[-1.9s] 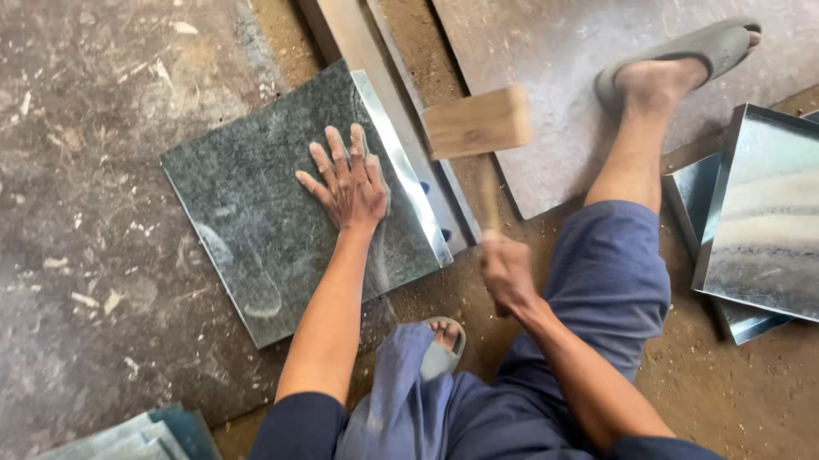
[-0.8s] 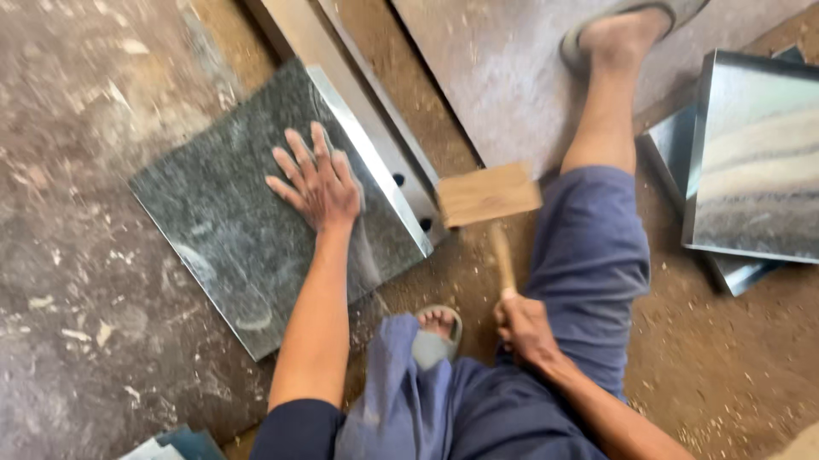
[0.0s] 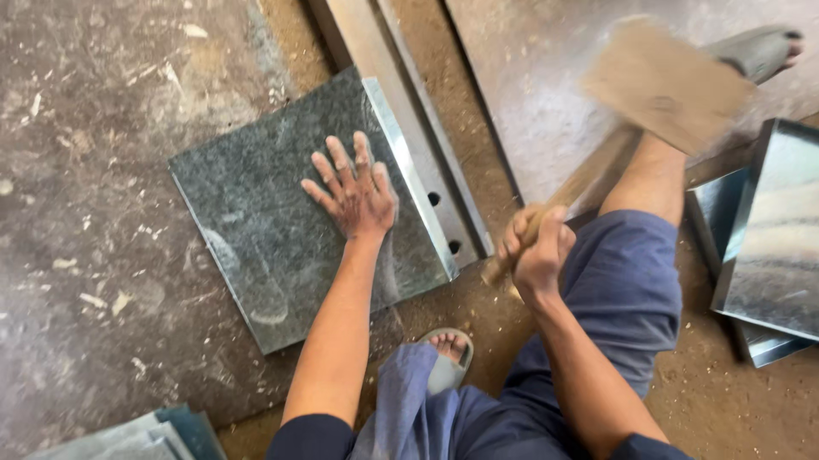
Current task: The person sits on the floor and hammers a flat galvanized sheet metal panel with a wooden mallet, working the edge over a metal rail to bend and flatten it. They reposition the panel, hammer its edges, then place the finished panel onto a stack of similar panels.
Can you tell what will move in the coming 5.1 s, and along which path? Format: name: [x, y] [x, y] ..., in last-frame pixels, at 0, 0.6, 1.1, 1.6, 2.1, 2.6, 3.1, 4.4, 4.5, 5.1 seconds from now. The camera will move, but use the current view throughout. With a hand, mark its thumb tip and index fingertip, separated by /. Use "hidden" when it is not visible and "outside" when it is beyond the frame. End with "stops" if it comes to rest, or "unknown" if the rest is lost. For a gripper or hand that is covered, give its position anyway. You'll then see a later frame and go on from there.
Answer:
wooden mallet: [650, 109] [562, 52] [444, 74] [428, 84] [558, 121] [582, 162] [503, 234] [608, 183] [497, 194] [472, 140]
left hand: [380, 166]/[357, 134] [378, 168]/[356, 136] [377, 167]/[354, 135] [376, 162]/[353, 130] [374, 160]/[351, 128] [372, 162]/[349, 133] [370, 161]/[349, 132] [405, 163]/[387, 126] stops
right hand: [530, 219]/[509, 237] [502, 163]/[486, 187] [463, 160]/[462, 190] [463, 158]/[465, 187] [499, 222]/[490, 238] [538, 259]/[519, 277] [520, 307]/[517, 332] [561, 259]/[543, 286] [538, 258]/[530, 284] [521, 206]/[514, 229]

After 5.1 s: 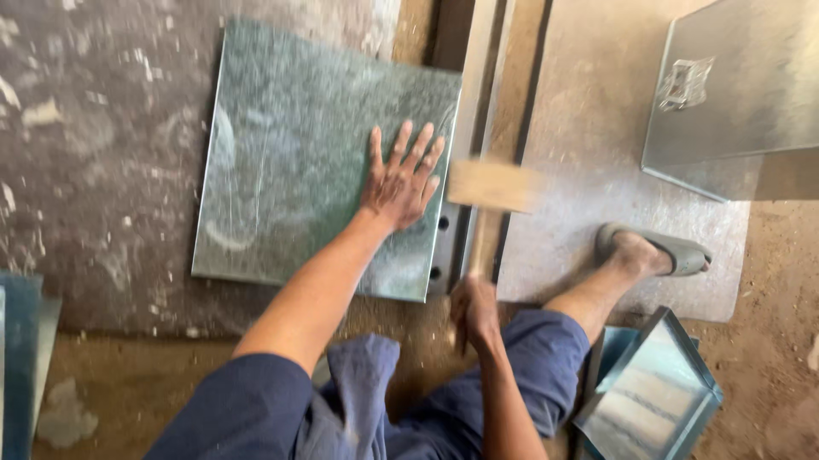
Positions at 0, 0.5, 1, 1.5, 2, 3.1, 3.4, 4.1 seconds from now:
wooden mallet: [489, 199] [597, 201] [533, 148] [571, 115] [490, 120] [525, 146] [535, 177] [459, 210]
right hand: [494, 273]/[478, 289] [523, 244]/[503, 254] [510, 214]/[493, 231] [504, 223]/[488, 244] [478, 230]/[469, 254] [477, 239]/[467, 255] [474, 260]/[465, 274] [456, 304]/[450, 319]

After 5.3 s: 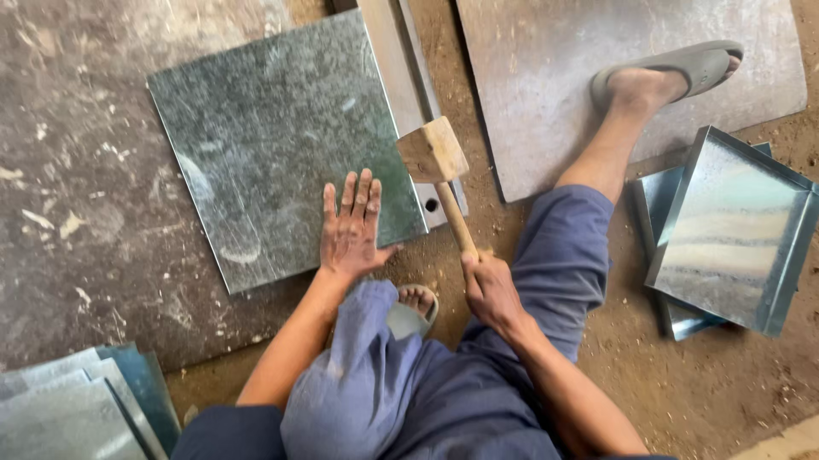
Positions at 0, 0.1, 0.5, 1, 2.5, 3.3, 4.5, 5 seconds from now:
wooden mallet: [438, 166] [460, 188] [463, 212] [474, 218] [486, 206] [519, 89] [426, 47] [506, 162]
left hand: [400, 249]/[373, 181] [403, 248]/[374, 180] [401, 247]/[373, 179] [400, 249]/[372, 181] [389, 113]/[373, 75] [387, 111]/[368, 71] [382, 109]/[362, 70] [390, 208]/[387, 164]
right hand: [462, 260]/[466, 277] [474, 267]/[470, 272] [475, 283]/[476, 289] [488, 300]/[487, 312] [509, 268]/[500, 297] [500, 167]/[486, 195] [459, 131]/[458, 160] [494, 186]/[488, 202]

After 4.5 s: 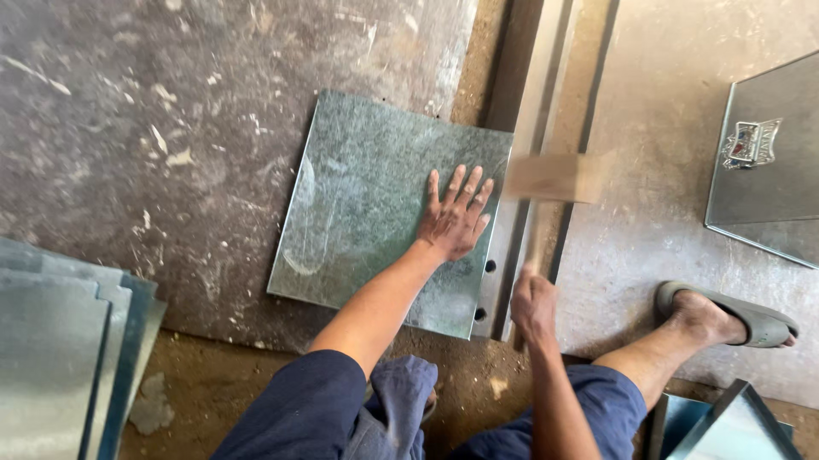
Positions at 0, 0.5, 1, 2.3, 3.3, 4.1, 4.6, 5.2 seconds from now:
galvanized sheet metal panel: [389, 215] [395, 216] [404, 175] [388, 161] [368, 186] [377, 191] [408, 196] [410, 203]
wooden mallet: [548, 192] [556, 311] [550, 294] [541, 305] [516, 304] [535, 311] [588, 332] [571, 335]
left hand: [485, 217]/[488, 179] [444, 299]/[466, 264] [391, 224]/[420, 224] [271, 152]/[232, 128] [294, 176]/[284, 161] [310, 176]/[300, 158] [376, 233]/[373, 210] [405, 238]/[411, 223]
right hand: [537, 269]/[523, 291] [535, 326]/[522, 337] [501, 312]/[493, 326] [533, 394]/[522, 409] [503, 380]/[491, 405] [515, 391]/[500, 407] [539, 364]/[521, 377] [510, 356]/[529, 347]

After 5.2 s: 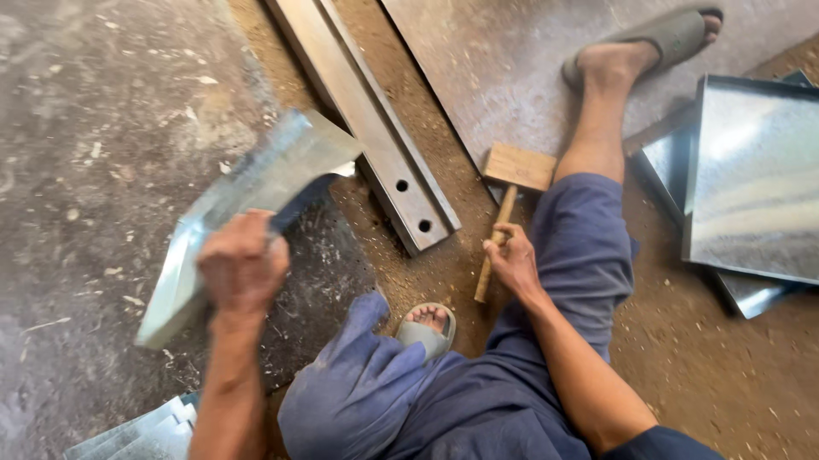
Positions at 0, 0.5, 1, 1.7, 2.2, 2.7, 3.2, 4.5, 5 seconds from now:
galvanized sheet metal panel: [250, 211] [257, 247] [332, 219] [308, 204] [309, 206] [307, 207] [306, 206] [301, 212] [301, 213]
wooden mallet: [514, 184] [512, 183] [512, 183] [512, 183] [512, 183] [512, 183] [512, 183] [460, 209] [504, 244]
left hand: [274, 236]/[267, 223] [240, 193]/[210, 197] [319, 235]/[290, 203] [289, 293]/[257, 288] [290, 297]/[261, 294] [291, 296]/[263, 293] [301, 288]/[271, 282] [417, 267]/[375, 213] [416, 269]/[374, 212]
right hand: [483, 242]/[496, 222] [392, 246]/[394, 216] [416, 212]/[429, 200] [420, 249]/[427, 242] [424, 252]/[432, 254] [425, 252]/[431, 255] [424, 251]/[432, 253] [494, 285]/[503, 300] [490, 299]/[500, 317]

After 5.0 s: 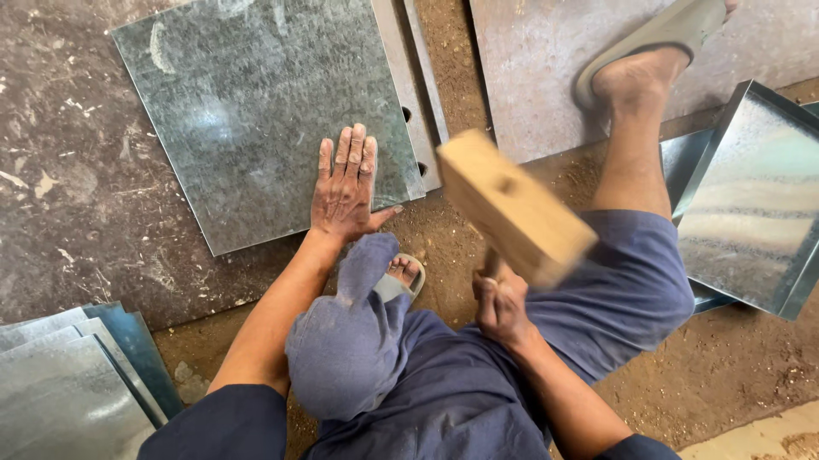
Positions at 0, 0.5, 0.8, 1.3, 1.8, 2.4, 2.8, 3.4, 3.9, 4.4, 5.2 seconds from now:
wooden mallet: [512, 215] [482, 108] [452, 97] [513, 179] [476, 201] [459, 93] outside outside outside [468, 93] [633, 20]
left hand: [398, 212]/[366, 136] [399, 212]/[363, 136] [398, 209]/[364, 133] [403, 210]/[364, 136] [400, 209]/[362, 136] [366, 128]/[330, 26] [366, 128]/[331, 21] [366, 127]/[334, 20] [366, 126]/[335, 18] [362, 130]/[338, 22] [363, 123]/[337, 14]
right hand: [478, 267]/[480, 286] [488, 220]/[476, 240] [459, 193]/[460, 222] [480, 253]/[478, 277] [478, 264]/[481, 280] [472, 169]/[464, 196] [465, 85]/[454, 118] [420, 54]/[430, 94] [466, 119]/[454, 146] [468, 206]/[462, 226] [478, 144]/[457, 163]

